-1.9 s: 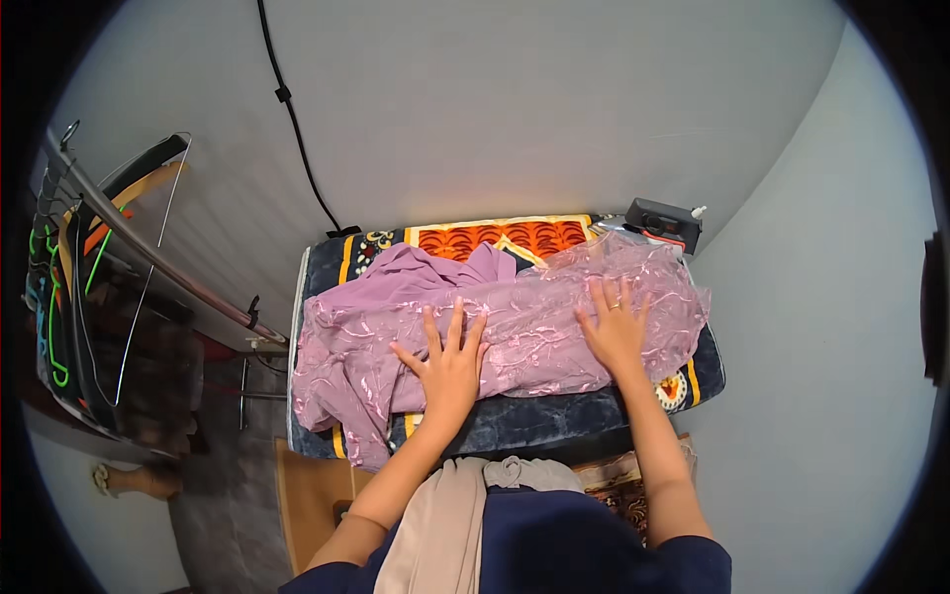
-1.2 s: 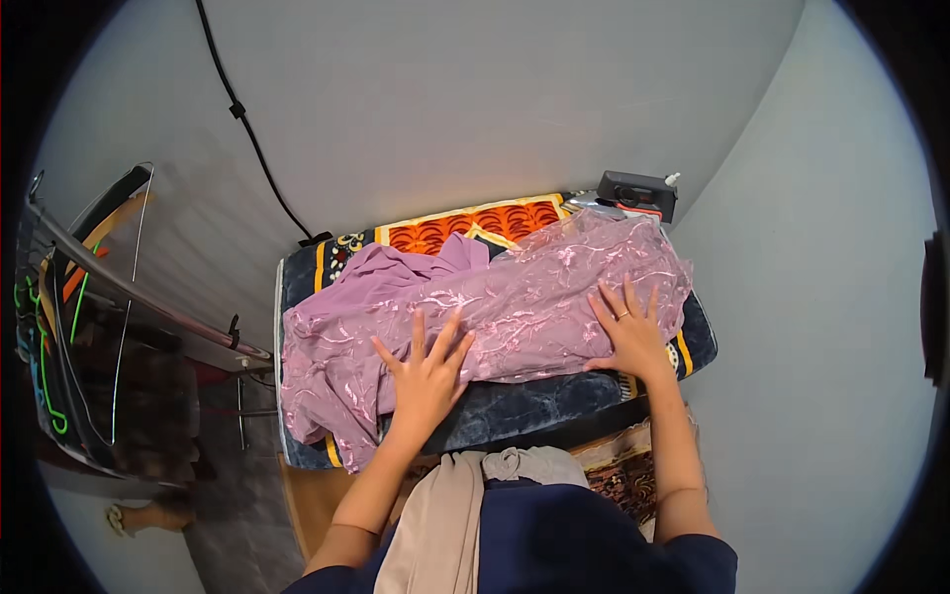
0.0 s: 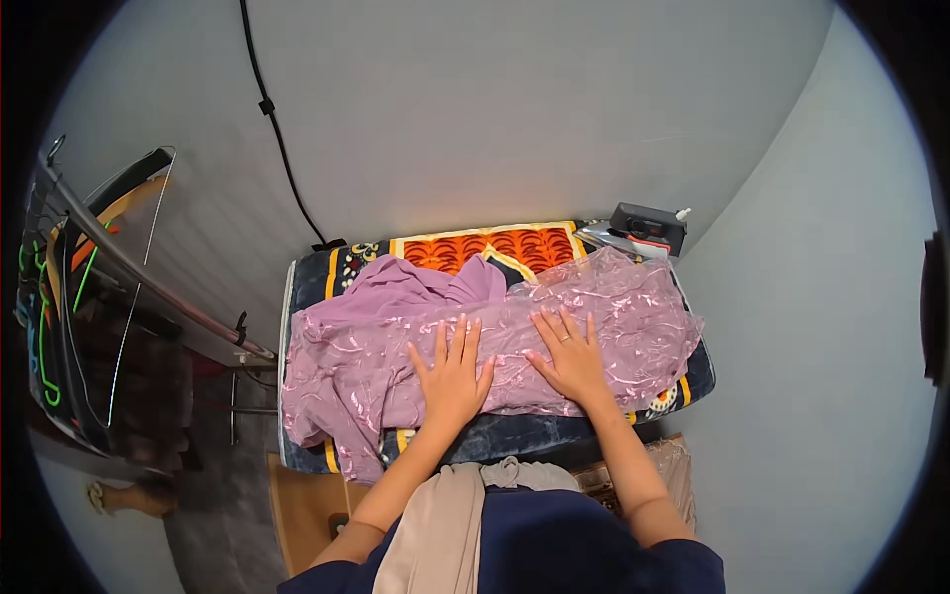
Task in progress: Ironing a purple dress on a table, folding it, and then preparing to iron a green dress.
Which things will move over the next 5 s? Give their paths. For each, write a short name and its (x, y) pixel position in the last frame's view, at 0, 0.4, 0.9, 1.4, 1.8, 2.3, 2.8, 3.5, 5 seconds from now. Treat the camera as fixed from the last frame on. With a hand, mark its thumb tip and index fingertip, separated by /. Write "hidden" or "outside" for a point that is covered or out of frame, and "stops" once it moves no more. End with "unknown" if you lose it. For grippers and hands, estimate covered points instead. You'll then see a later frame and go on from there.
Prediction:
gray clothes iron: (640, 233) (640, 233) (623, 228) (632, 230) (680, 213) (605, 309) (470, 346) (429, 350) (618, 283)
right hand: (528, 356)/(537, 314) (632, 247)/(641, 215) (621, 230)/(633, 209) (639, 235)/(652, 223) (692, 215)/(720, 213) (621, 307)/(638, 286) (493, 343)/(500, 314) (446, 349)/(456, 313) (626, 274)/(636, 248)

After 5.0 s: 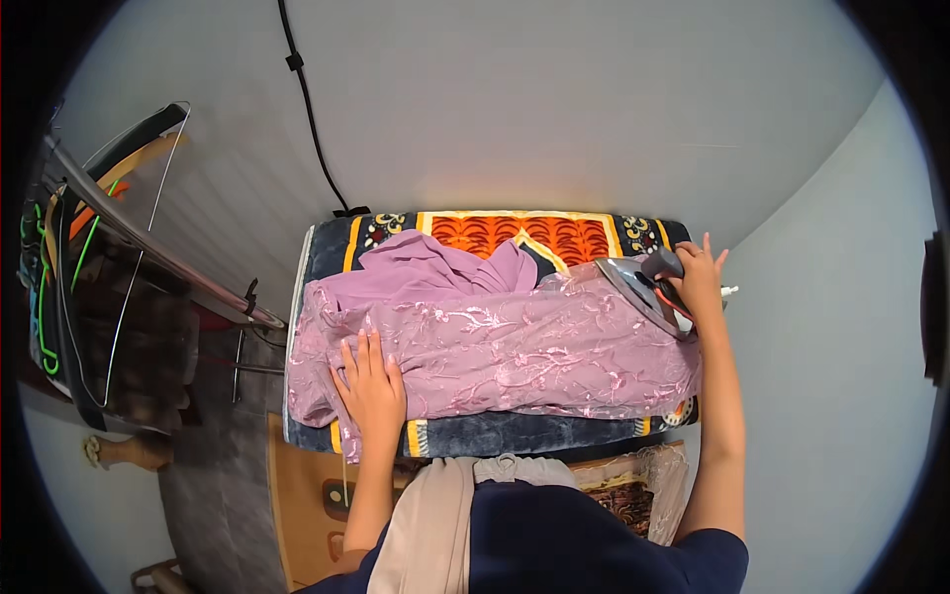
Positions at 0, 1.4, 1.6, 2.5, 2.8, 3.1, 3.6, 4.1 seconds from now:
gray clothes iron: (653, 290) (567, 375) (598, 363) (515, 351) (458, 346) (445, 338) (438, 348) (438, 372)
left hand: (388, 362)/(372, 333) (384, 362)/(370, 333) (385, 362)/(370, 334) (391, 362)/(373, 334) (391, 366)/(375, 337) (392, 365)/(378, 339) (389, 363)/(375, 338) (371, 370)/(355, 343)
right hand: (660, 279)/(674, 254) (576, 387)/(589, 352) (603, 379)/(623, 348) (535, 346)/(553, 310) (476, 340)/(494, 295) (440, 323)/(468, 284) (442, 340)/(470, 293) (436, 375)/(458, 331)

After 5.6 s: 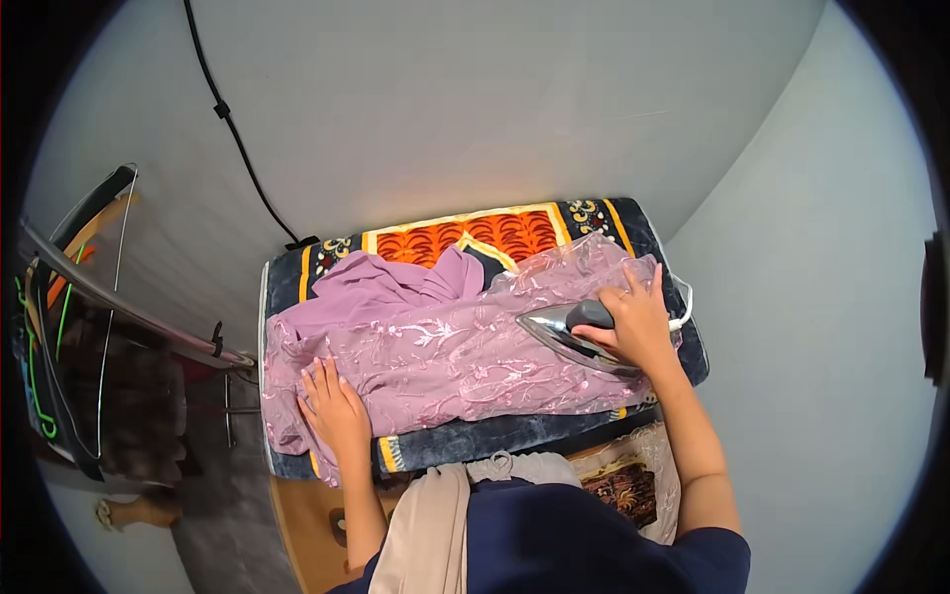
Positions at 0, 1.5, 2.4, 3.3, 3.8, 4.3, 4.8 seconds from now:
purple embroidered dress: (475, 349) (475, 349) (475, 349) (450, 346) (439, 342) (446, 352) (448, 354)
gray clothes iron: (583, 331) (597, 217) (617, 218) stops
left hand: (342, 382)/(327, 359) (340, 389)/(327, 364) (327, 411)/(341, 389) (349, 427)/(364, 422) (340, 467)/(357, 456) (349, 460)/(352, 459) (322, 382)/(320, 371)
right hand: (579, 332)/(603, 301) (596, 216)/(609, 184) (513, 348)/(502, 321) (493, 398)/(493, 377) (401, 467)/(412, 453) (378, 493)/(401, 488) (528, 457)/(529, 452)

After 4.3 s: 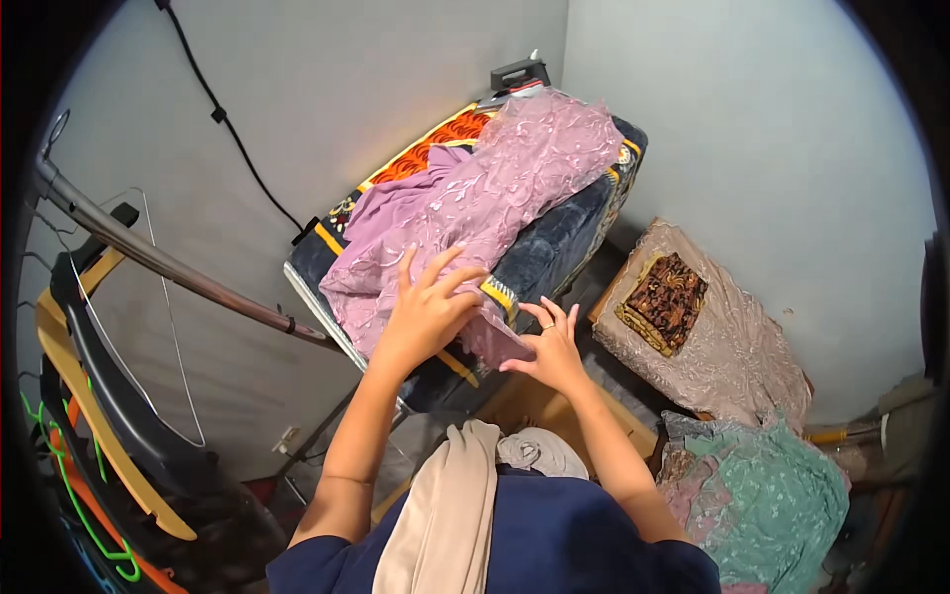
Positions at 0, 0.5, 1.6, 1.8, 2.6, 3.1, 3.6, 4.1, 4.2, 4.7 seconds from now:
purple embroidered dress: (475, 215) (480, 204) (470, 188) (477, 207) (482, 206) (474, 220) stops
left hand: (473, 312)/(475, 305) (416, 239)/(411, 229) (418, 263)/(411, 236) (418, 290)/(414, 265) (442, 323)/(428, 288) (478, 243)/(445, 224) (463, 239)/(439, 217) (409, 236)/(399, 229) (408, 240)/(403, 235) (397, 233)/(390, 236)
right hand: (506, 368)/(520, 349) (585, 215)/(582, 206) (517, 106)/(509, 100) (548, 146)/(540, 140) (569, 183)/(555, 172) (523, 200)/(503, 173) (509, 187)/(489, 162) (473, 172)/(458, 159) (471, 179)/(462, 169) (471, 175)/(472, 167)

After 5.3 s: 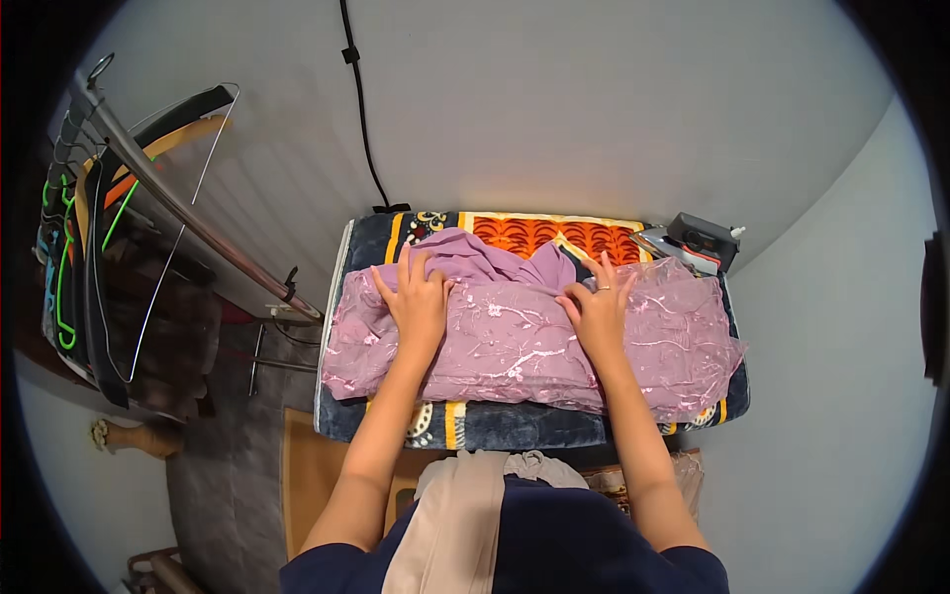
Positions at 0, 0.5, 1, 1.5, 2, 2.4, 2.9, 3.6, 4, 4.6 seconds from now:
purple embroidered dress: (522, 330) (513, 335) (497, 340) (500, 339) (516, 332) stops
left hand: (450, 281)/(441, 280) (451, 275)/(443, 273) (404, 305)/(404, 286) (379, 279)/(367, 276) (385, 290)/(375, 277) (412, 320)/(390, 293) (371, 367)/(351, 336) (447, 381)/(428, 338) (461, 371)/(440, 328) (573, 378)/(572, 327)
right hand: (560, 299)/(567, 290) (515, 320)/(520, 286) (497, 336)/(499, 302) (434, 286)/(446, 276) (429, 288)/(431, 265) (422, 314)/(424, 280) (398, 343)/(401, 297) (463, 341)/(463, 300) (520, 351)/(527, 309) (612, 363)/(626, 331)

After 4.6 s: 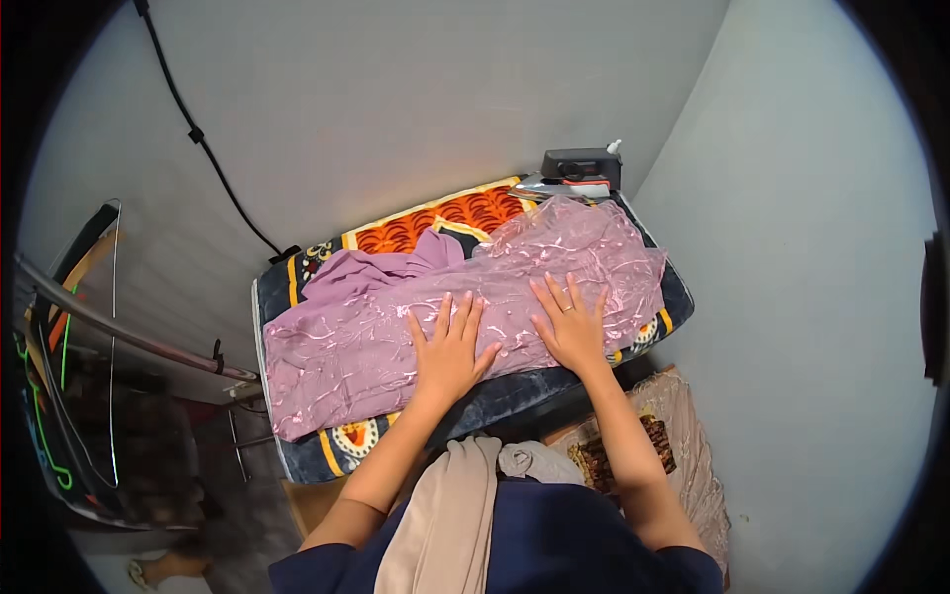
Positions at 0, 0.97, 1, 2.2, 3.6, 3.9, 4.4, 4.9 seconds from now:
purple embroidered dress: (490, 312) (490, 312) (490, 312) (490, 312) (413, 341) (418, 324) (453, 308) (496, 287)
left hand: (499, 347)/(479, 300) (418, 376)/(379, 333) (409, 384)/(368, 341) (329, 421)/(309, 387) (313, 418)/(310, 400) (300, 398)/(301, 381) (350, 341)/(364, 338) (572, 304)/(594, 291)
right hand: (534, 318)/(536, 283) (446, 343)/(441, 293) (432, 355)/(423, 305) (340, 353)/(320, 313) (332, 333)/(331, 318) (338, 303)/(334, 293) (393, 259)/(396, 248) (516, 202)/(493, 179)

